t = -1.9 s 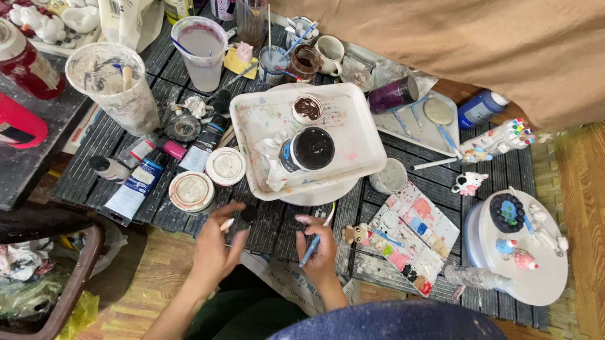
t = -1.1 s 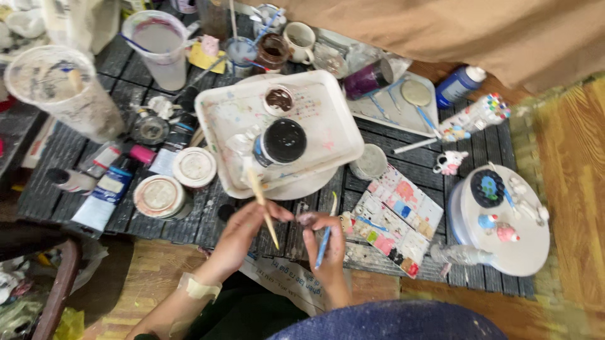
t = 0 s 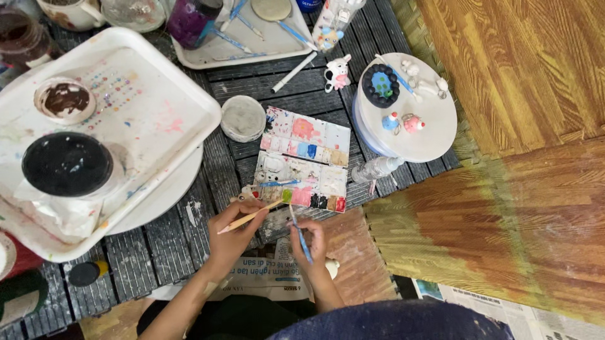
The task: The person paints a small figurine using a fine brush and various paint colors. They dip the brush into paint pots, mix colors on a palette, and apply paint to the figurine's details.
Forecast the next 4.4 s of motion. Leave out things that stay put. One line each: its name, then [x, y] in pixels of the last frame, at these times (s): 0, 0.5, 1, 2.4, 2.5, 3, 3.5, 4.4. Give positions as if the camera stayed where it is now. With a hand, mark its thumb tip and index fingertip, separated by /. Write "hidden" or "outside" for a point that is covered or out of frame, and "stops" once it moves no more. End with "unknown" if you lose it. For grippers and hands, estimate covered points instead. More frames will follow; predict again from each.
blue-handled fine paintbrush: [301, 235] [301, 234] [307, 234] [304, 234] [304, 233] [307, 232] [312, 231] [312, 225]
wooden-handled paintbrush: [251, 217] [246, 217] [246, 216] [244, 214] [244, 215] [245, 218] [240, 221] [220, 231]
left hand: [264, 211]/[256, 210] [263, 213]/[257, 212] [257, 211]/[253, 216] [256, 213]/[252, 212] [256, 214]/[252, 213] [256, 219]/[252, 218] [252, 222]/[251, 219] [231, 228]/[234, 218]
right hand: [292, 229]/[299, 224] [291, 227]/[297, 223] [296, 227]/[302, 224] [294, 230]/[299, 228] [295, 227]/[298, 224] [297, 226]/[301, 223] [302, 224]/[306, 220] [304, 218]/[308, 217]

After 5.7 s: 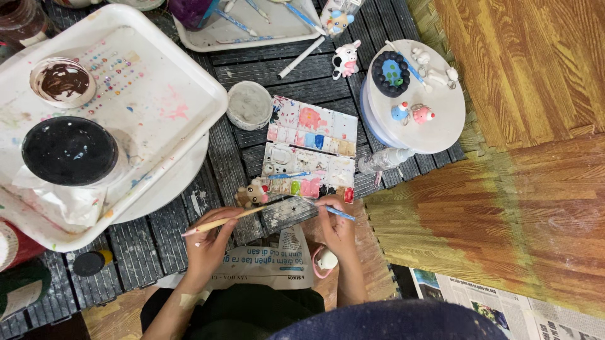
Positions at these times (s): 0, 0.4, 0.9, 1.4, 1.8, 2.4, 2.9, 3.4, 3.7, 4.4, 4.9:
blue-handled fine paintbrush: [333, 210] [340, 214] [348, 204] [342, 205] [341, 207] [80, 317] outside [209, 256] [245, 252] [261, 231] [251, 216]
wooden-handled paintbrush: [225, 220] [221, 215] [294, 168] [303, 162] [286, 172] stops
green paint jar: [23, 291] [23, 291] [23, 291] [23, 291] [23, 291] [23, 291] [58, 307] [194, 274] [214, 277] [226, 264] [203, 250]
paint-stained white jar lid: hidden hidden hidden hidden outside outside [27, 323] [204, 256] [230, 271] [242, 252] [229, 213]
left hand: [235, 222]/[238, 212] [230, 219]/[233, 206] [272, 180]/[272, 175] [284, 160]/[284, 160] [263, 192]/[263, 171] [24, 325]/outside outside/[22, 324] [185, 322]/[191, 281] [199, 317]/[224, 283] [225, 288]/[238, 262] [198, 307]/[187, 255]
right hand: [321, 206]/[319, 205] [328, 210]/[326, 210] [344, 201]/[343, 200] [336, 202]/[335, 200] [337, 206]/[335, 201] outside/[59, 326] outside [195, 310]/[198, 256] [236, 308]/[246, 265] [246, 276]/[242, 236] [231, 234]/[243, 209]

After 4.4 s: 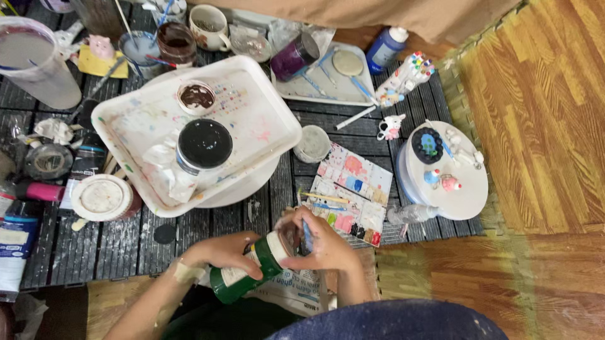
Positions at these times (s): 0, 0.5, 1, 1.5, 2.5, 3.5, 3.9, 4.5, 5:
blue-handled fine paintbrush: [305, 229] [294, 221] [325, 242] [256, 254] [252, 258] [297, 254] [295, 263] [292, 264] [300, 260]
green paint jar: [249, 268] [236, 247] [237, 244] [239, 243] [241, 244] [246, 243] stops
paint-stained white jar lid: [283, 246] [275, 215] [250, 206] stops
left hand: [257, 277]/[267, 262] [244, 276]/[248, 231] [239, 244]/[227, 215] [238, 245]/[228, 217] [238, 243]/[229, 217] [246, 251]/[238, 215] [243, 248]/[239, 214] [239, 245]/[241, 218] [235, 246]/[241, 219]
right hand: [285, 265]/[290, 230] [273, 232]/[290, 212] [326, 237]/[317, 240] [246, 255]/[250, 249] [243, 255]/[245, 253] [299, 254]/[305, 255] [297, 265]/[301, 264] [287, 266]/[296, 261] [298, 264]/[309, 258]

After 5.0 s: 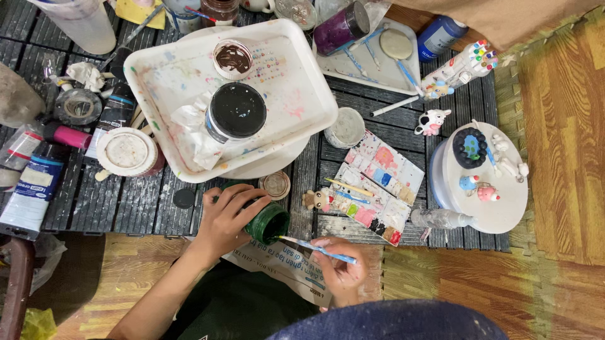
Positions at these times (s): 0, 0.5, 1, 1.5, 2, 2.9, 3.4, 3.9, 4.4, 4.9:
blue-handled fine paintbrush: [320, 249] [384, 243] [382, 234] [381, 230] [379, 224] [384, 221] stops
green paint jar: [266, 222] [254, 219] [254, 221] [247, 217] stops
left hand: [256, 224]/[266, 199] [257, 231]/[255, 194] [276, 230]/[261, 199] [269, 226]/[253, 191] [269, 226]/[255, 192] stops
right hand: [317, 253]/[330, 248] [373, 239]/[386, 240] [375, 233]/[382, 230] [375, 227]/[382, 225] [376, 223]/[382, 223] [378, 220]/[384, 220] [380, 218]/[384, 217] stops

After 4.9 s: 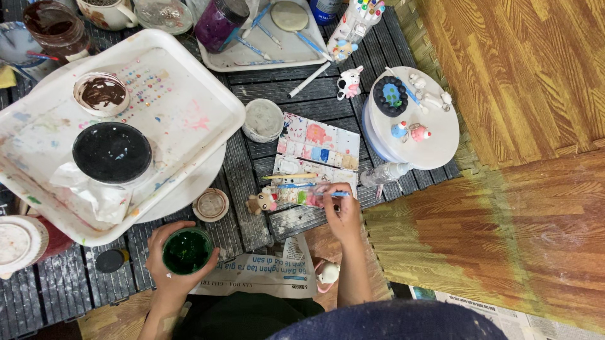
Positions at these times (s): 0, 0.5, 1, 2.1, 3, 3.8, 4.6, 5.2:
blue-handled fine paintbrush: [330, 194] [330, 194] [332, 199] [331, 198] [332, 195] [333, 196] [331, 197] [342, 199]
green paint jar: [186, 251] [186, 251] [186, 252] [186, 251] [187, 250] [186, 251] [186, 252] [203, 256]
left hand: [216, 249]/[186, 224] [216, 250]/[185, 224] [216, 251]/[184, 224] [217, 251]/[183, 224] [217, 250]/[186, 224] [216, 250]/[184, 223] [216, 250]/[183, 224] [222, 251]/[199, 230]
right hand: [326, 193]/[329, 192] [328, 193]/[330, 191] [327, 198]/[329, 197] [328, 197]/[331, 197] [328, 195]/[330, 194] [329, 194]/[330, 192] [329, 195]/[332, 193] [349, 197]/[350, 195]

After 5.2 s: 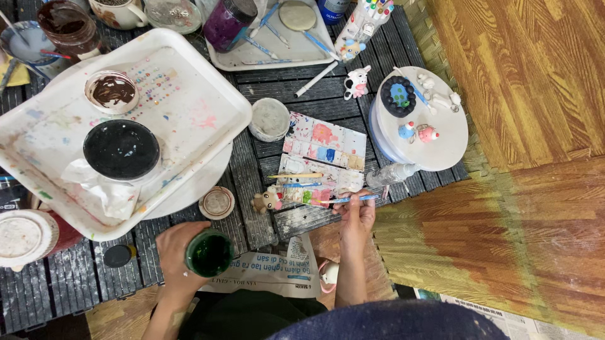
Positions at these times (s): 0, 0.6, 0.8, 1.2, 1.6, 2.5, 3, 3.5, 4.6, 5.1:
blue-handled fine paintbrush: [348, 199] [341, 204] [330, 221] [245, 258] [232, 260] [228, 260] [251, 243] [251, 254] [240, 247] [334, 220]
left hand: [227, 249]/[206, 228] [227, 260]/[213, 227] [223, 259]/[212, 223] [220, 269]/[210, 226] [216, 266]/[206, 226] [216, 266]/[205, 226] [217, 266]/[205, 225] [218, 264]/[205, 225] [218, 262]/[205, 225] [223, 257]/[204, 223]
right hand: [355, 197]/[356, 196] [344, 202]/[350, 196] [331, 217]/[337, 212] [240, 257]/[234, 252] [218, 259]/[216, 258] [212, 260]/[211, 261] [248, 243]/[254, 241] [242, 251]/[248, 252] [234, 251]/[242, 246] [324, 217]/[334, 215]

